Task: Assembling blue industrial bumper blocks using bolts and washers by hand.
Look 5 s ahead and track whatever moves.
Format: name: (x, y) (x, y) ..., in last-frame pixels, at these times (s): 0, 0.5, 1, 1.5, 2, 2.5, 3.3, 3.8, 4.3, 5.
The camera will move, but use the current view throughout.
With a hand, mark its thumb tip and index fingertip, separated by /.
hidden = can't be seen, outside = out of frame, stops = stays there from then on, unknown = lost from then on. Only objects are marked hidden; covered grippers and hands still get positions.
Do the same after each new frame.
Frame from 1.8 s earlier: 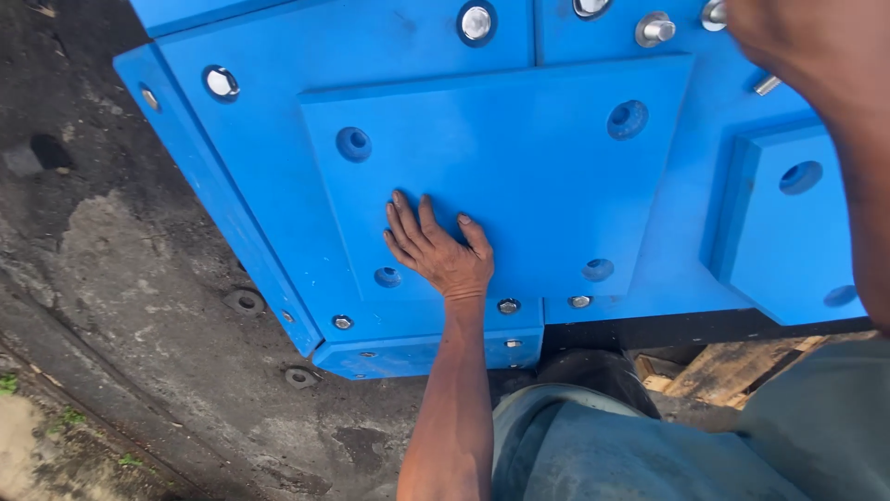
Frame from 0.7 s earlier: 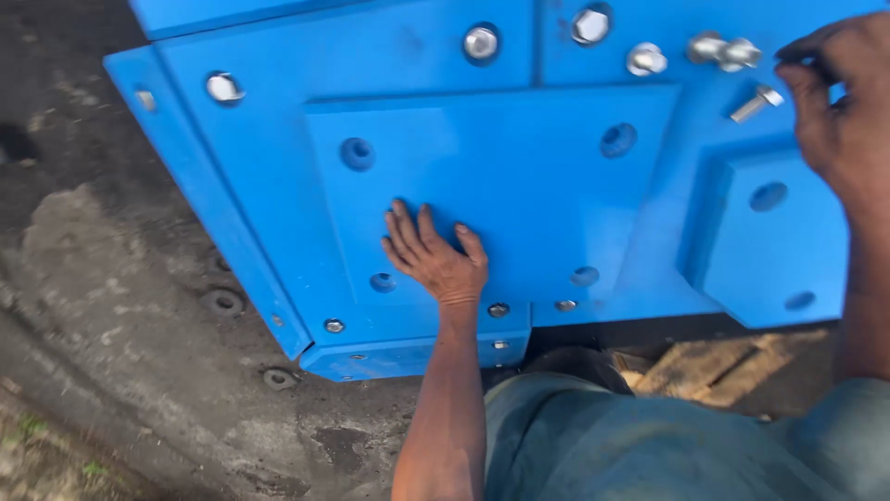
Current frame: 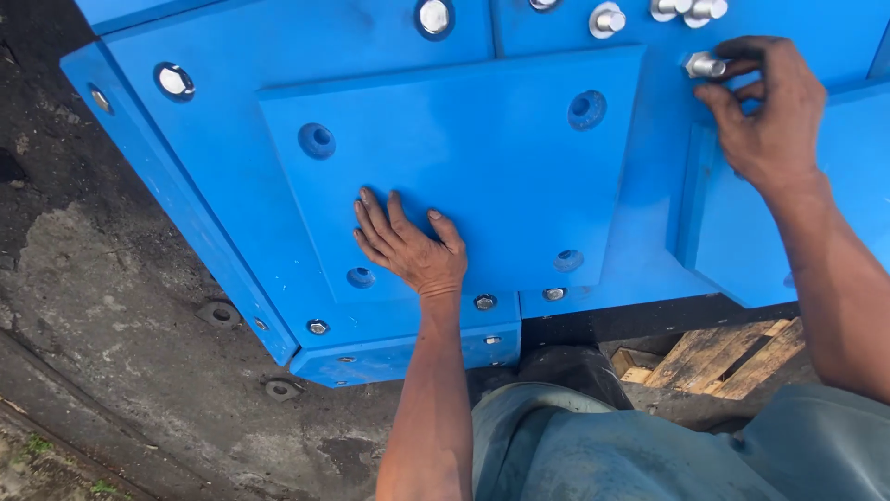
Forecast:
blue rectangular four-hole pad: (452, 178) (452, 178) (452, 178) (452, 178) (471, 126) (463, 124) (593, 313) (607, 272) (616, 267) (645, 288)
silver hex bolt with washer: (705, 65) (716, 64) (725, 63) (725, 63) hidden hidden hidden hidden hidden hidden
left hand: (431, 208)/(393, 190) (416, 216)/(382, 199) (429, 201)/(394, 183) (467, 173)/(428, 151) (456, 124)/(414, 102) (338, 163)/(328, 166) (501, 386)/(487, 386) (507, 362)/(499, 346) (506, 347)/(500, 338) (537, 344)/(525, 335)

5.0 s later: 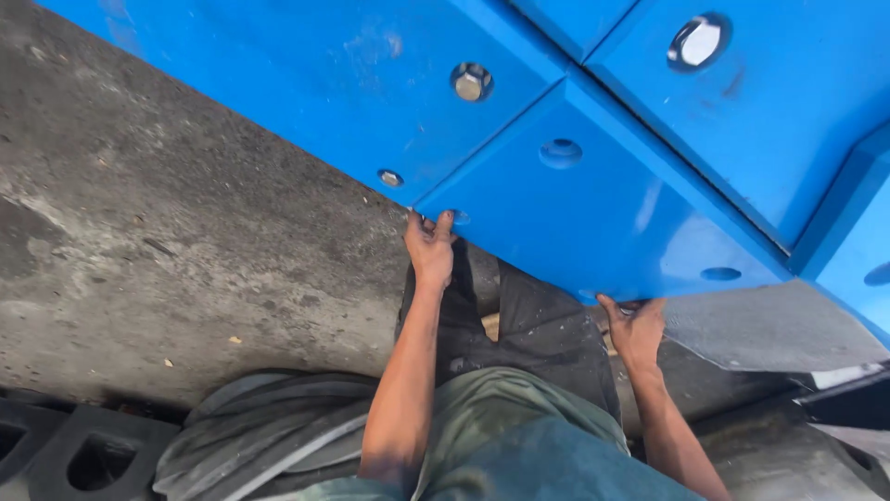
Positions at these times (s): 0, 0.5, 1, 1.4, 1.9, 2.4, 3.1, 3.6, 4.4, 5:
blue rectangular four-hole pad: (591, 209) (571, 196) (601, 196) (631, 69) (602, 89) (593, 89) (602, 85) (614, 90) (635, 102) (628, 112)
silver hex bolt with washer: hidden hidden hidden (588, 165) outside outside outside outside outside outside
left hand: (451, 213)/(435, 200) (453, 195)/(434, 180) (434, 188)/(413, 173) (428, 112)/(413, 113) (422, 112)/(402, 114) (432, 111)/(407, 112) (438, 114)/(414, 116) stops
right hand: (603, 301)/(653, 290) outside unknown

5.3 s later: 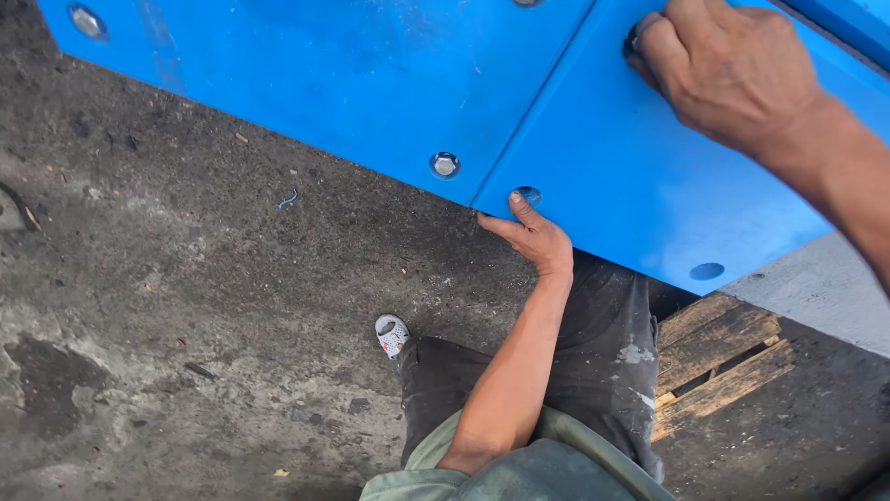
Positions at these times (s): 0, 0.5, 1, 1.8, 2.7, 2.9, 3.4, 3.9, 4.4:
blue rectangular four-hole pad: (674, 160) (670, 146) (658, 156) (653, 119) (626, 116) (631, 119) (629, 119) (636, 119) (629, 128)
silver hex bolt with washer: (636, 42) (623, 45) (612, 47) (577, 90) stops
silver hex-head bolt: outside outside outside (478, 30) (483, 27) (485, 18) (483, 27) (502, 31) (493, 29)
left hand: (510, 199)/(480, 200) (509, 195)/(480, 196) (505, 201)/(478, 205) (485, 67)/(459, 37) (492, 60)/(474, 33) (490, 56)/(482, 30) (486, 59)/(478, 28) (473, 65)/(492, 42) (495, 81)/(484, 34)
right hand: (643, 58)/(663, 41) (644, 32)/(703, 40) (625, 57)/(692, 56) (567, 121)/(614, 131) (576, 103)/(612, 122) (576, 99)/(609, 119) (577, 102)/(609, 122) (580, 97)/(618, 120) (588, 98)/(619, 119)

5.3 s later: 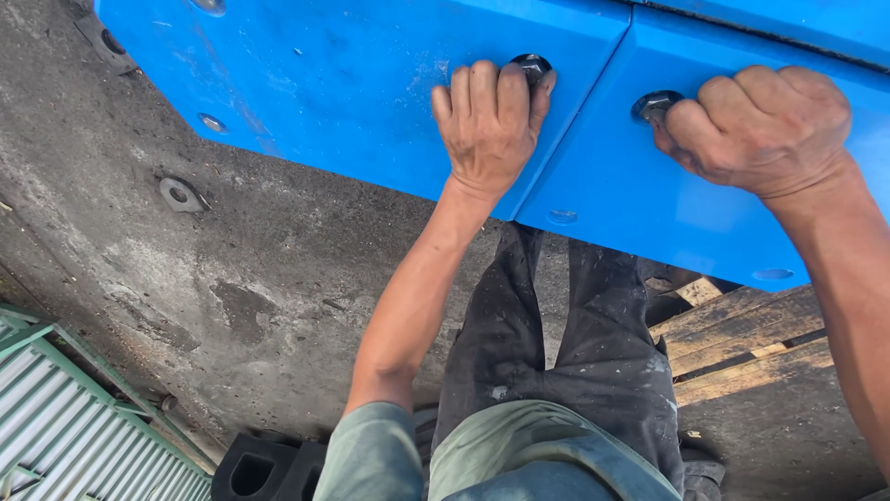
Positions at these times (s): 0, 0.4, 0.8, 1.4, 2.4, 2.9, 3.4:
blue rectangular four-hole pad: (709, 181) (710, 176) (723, 176) (669, 183) stops
silver hex-head bolt: (531, 70) (531, 61) (545, 61) (561, 109) (569, 48) (564, 57) (567, 60)
left hand: (556, 75)/(519, 75) (561, 53)/(524, 87) (554, 65)/(506, 69) (539, 92)/outside unknown
right hand: (684, 103)/(723, 137) (687, 100)/(725, 130) (698, 89)/(737, 120) (667, 166)/(695, 163) (569, 70)/(588, 58) (559, 79)/(584, 103) (545, 72)/(577, 106)

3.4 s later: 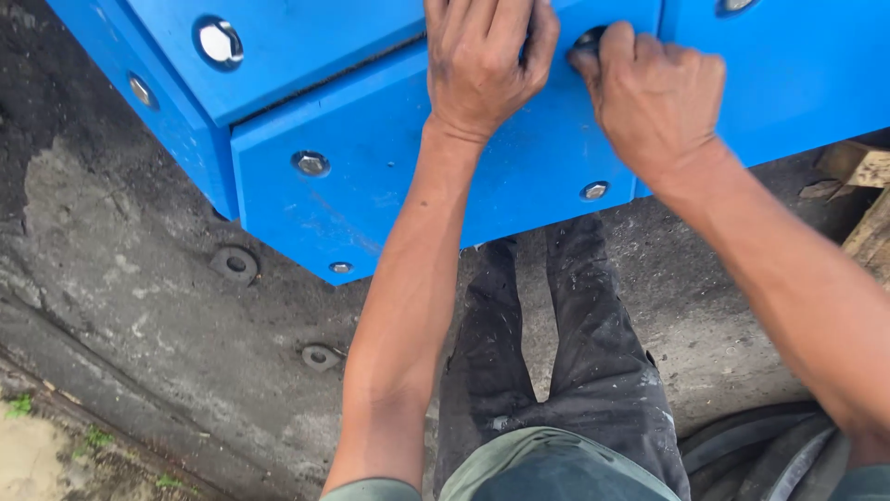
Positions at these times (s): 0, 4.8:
silver hex-head bolt: (592, 43) (578, 69)
right hand: (579, 64)/(625, 69) (581, 88)/(599, 65)

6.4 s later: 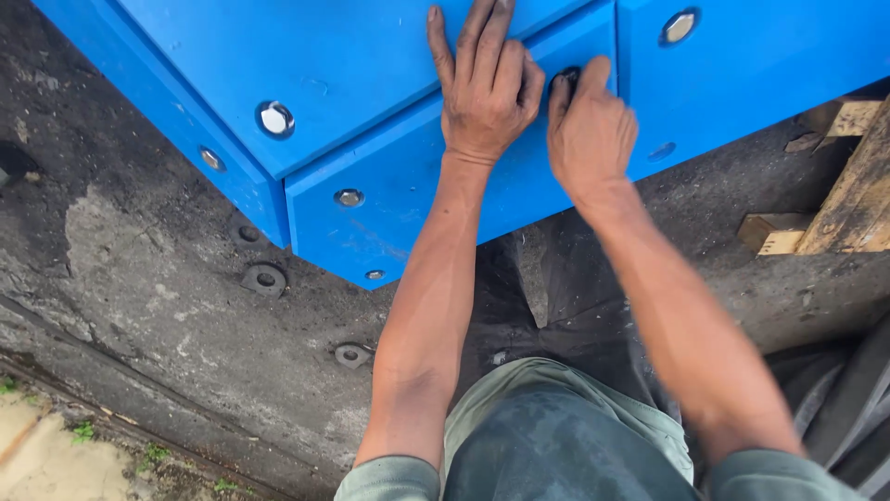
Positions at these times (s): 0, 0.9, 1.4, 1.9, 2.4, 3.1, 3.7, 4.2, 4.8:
blue rectangular four-hole pad: (744, 63) (744, 63) (744, 63) (744, 63) (744, 63) (744, 63) outside outside outside
silver hex bolt with washer: hidden hidden hidden hidden (759, 175) (879, 81) outside outside outside
silver hex-head bolt: (569, 81) (591, 22) (591, 22) (591, 22) (591, 22) (591, 22) (591, 22) hidden hidden
left hand: (521, 47)/(514, 53) (544, 8)/(531, 27) outside outside outside (811, 52)/(792, 53) outside outside outside

